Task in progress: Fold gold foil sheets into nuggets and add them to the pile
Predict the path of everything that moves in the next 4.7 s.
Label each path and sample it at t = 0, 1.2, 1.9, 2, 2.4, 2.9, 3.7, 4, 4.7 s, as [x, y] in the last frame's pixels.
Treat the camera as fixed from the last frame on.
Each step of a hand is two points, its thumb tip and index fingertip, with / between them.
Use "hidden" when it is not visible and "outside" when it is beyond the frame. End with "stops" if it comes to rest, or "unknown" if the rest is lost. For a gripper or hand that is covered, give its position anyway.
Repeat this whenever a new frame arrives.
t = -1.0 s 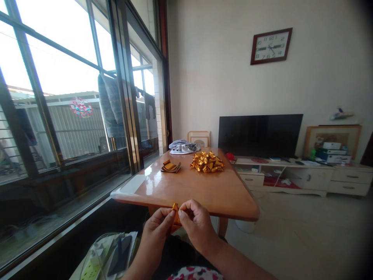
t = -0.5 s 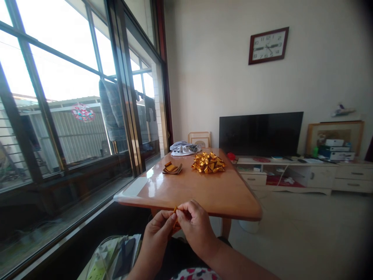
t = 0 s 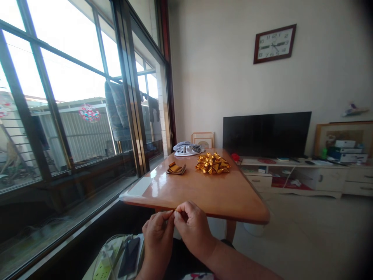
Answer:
gold foil sheet: [174, 214] [175, 232] [183, 232] [183, 233] [185, 232] [188, 220] [185, 215] [182, 216] [182, 217]
left hand: [176, 218]/[175, 217] [173, 222]/[175, 227] [183, 223]/[184, 229] [184, 223]/[185, 228] [185, 222]/[186, 230] [181, 225]/[184, 228] [175, 219]/[180, 218] [175, 218]/[178, 218] [176, 221]/[178, 220]
right hand: [180, 214]/[179, 217] [173, 217]/[174, 218] [186, 214]/[185, 219] [185, 215]/[186, 220] [185, 214]/[188, 219] [195, 204]/[196, 209] [194, 207]/[196, 209] [190, 212]/[193, 213] [191, 216]/[192, 216]

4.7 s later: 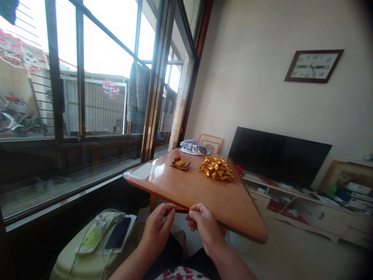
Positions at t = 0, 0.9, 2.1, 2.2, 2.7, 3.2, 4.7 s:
left hand: [175, 212]/[177, 211] [175, 214]/[177, 214] [176, 214]/[177, 203] [176, 214]/[177, 202] [175, 213]/[178, 203] [175, 216]/[178, 204] [174, 214]/[176, 208]
right hand: [191, 211]/[191, 212] [190, 216]/[187, 212] [191, 215]/[186, 202] [191, 215]/[186, 202] [192, 215]/[186, 203] [192, 216]/[187, 205] [191, 216]/[185, 210]

